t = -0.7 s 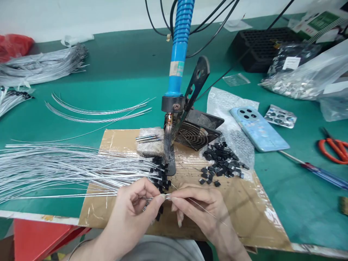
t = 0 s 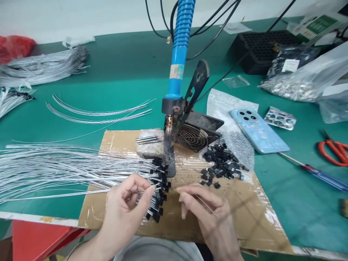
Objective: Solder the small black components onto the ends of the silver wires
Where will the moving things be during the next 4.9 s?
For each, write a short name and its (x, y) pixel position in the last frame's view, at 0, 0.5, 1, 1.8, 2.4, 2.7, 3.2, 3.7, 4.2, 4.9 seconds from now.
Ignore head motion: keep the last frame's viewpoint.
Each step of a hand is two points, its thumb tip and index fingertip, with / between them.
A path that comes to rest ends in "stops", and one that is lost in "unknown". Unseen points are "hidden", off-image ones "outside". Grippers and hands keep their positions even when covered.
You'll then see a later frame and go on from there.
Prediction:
thin solder wire: (207, 206) (195, 209) (194, 209) (200, 208) (194, 210) (190, 210) (196, 209) (196, 206) stops
pair of silver wires: (84, 192) (85, 194) (84, 195) (84, 196) (85, 195) (85, 200) (85, 202) (85, 200) stops
left hand: (150, 186)/(149, 198) (154, 191)/(154, 202) (154, 192)/(154, 203) (152, 190)/(151, 201) (154, 193)/(156, 203) (156, 192)/(158, 199) (157, 192)/(157, 205) (160, 195)/(160, 207) (160, 198)/(158, 210) (158, 193)/(159, 206)
right hand: (181, 192)/(179, 193) (166, 198)/(166, 198) (166, 198)/(166, 199) (177, 190)/(173, 191) (166, 195)/(162, 198) (167, 195)/(161, 195) (170, 194)/(162, 191) (169, 195)/(165, 200) (171, 200)/(167, 205) (171, 192)/(166, 198)

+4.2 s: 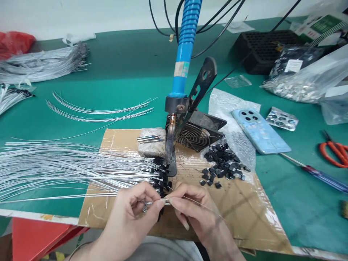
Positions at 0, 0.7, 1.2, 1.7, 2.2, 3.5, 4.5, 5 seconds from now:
left hand: (161, 197)/(159, 209) (159, 192)/(160, 205) (159, 192)/(160, 203) (160, 192)/(161, 204) (160, 190)/(160, 202) (160, 186)/(159, 196) (157, 194)/(159, 206) (159, 192)/(161, 203)
right hand: (172, 199)/(168, 204) (172, 191)/(167, 197) (172, 189)/(169, 199) (172, 188)/(169, 198) (174, 190)/(169, 198) (176, 189)/(168, 186) (172, 192)/(168, 199) (173, 191)/(170, 198)

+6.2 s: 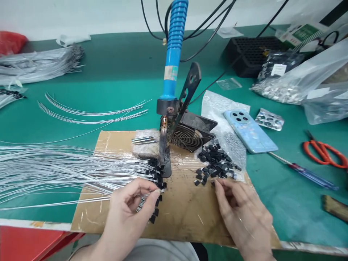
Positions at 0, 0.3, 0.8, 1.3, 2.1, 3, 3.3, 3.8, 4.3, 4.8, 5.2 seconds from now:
thin solder wire: (239, 217) (237, 218) (215, 208) (202, 207) (201, 205) (195, 205) (192, 206) (194, 199) stops
pair of silver wires: (80, 202) (79, 199) (81, 195) (85, 189) (86, 188) (86, 183) (85, 180) (85, 178) stops
small black component: (213, 183) (212, 181) (182, 188) (166, 186) (166, 185) (165, 177) (164, 170) (162, 166) stops
left hand: (156, 192)/(158, 195) (155, 191)/(158, 196) (154, 189)/(155, 199) (157, 188)/(158, 196) (159, 187)/(160, 195) (159, 178)/(158, 184) (159, 174)/(159, 180) (158, 169)/(158, 173) stops
right hand: (217, 185)/(217, 184) (212, 184)/(213, 184) (183, 185)/(182, 185) (169, 184)/(166, 186) (168, 182)/(165, 185) (189, 184)/(190, 204) (175, 183)/(178, 196) (172, 178)/(178, 188) (170, 177)/(176, 187) stops

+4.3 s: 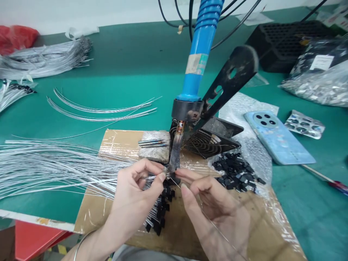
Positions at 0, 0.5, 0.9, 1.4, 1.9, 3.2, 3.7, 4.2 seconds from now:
thin solder wire: (210, 220) (210, 220) (209, 220) (207, 220) (206, 221) (205, 221) stops
right hand: (181, 188)/(188, 201) (181, 189)/(188, 201) (181, 186)/(187, 200) (180, 189)/(187, 201) (180, 188)/(185, 200) (179, 189)/(183, 199) stops

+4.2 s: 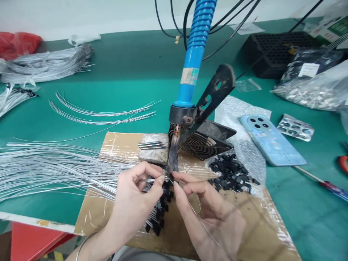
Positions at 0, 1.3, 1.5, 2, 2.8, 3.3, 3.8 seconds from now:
thin solder wire: (200, 220) (207, 219) (206, 215) (202, 217) (200, 220) stops
right hand: (177, 190)/(180, 198) (198, 186)/(196, 198) (187, 190)/(190, 202) (181, 192)/(186, 203) (179, 192)/(183, 203) stops

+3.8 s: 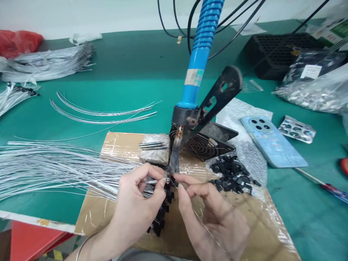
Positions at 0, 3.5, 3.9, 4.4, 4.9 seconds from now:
thin solder wire: (201, 221) hidden (197, 233) (193, 224) (207, 220)
pair of silver wires: hidden (74, 157) (96, 180) (92, 186) (95, 189)
left hand: (163, 178)/(166, 186) (126, 185)/(120, 191) (140, 200)/(132, 209) (153, 217)/(155, 205) (164, 209)/(161, 219)

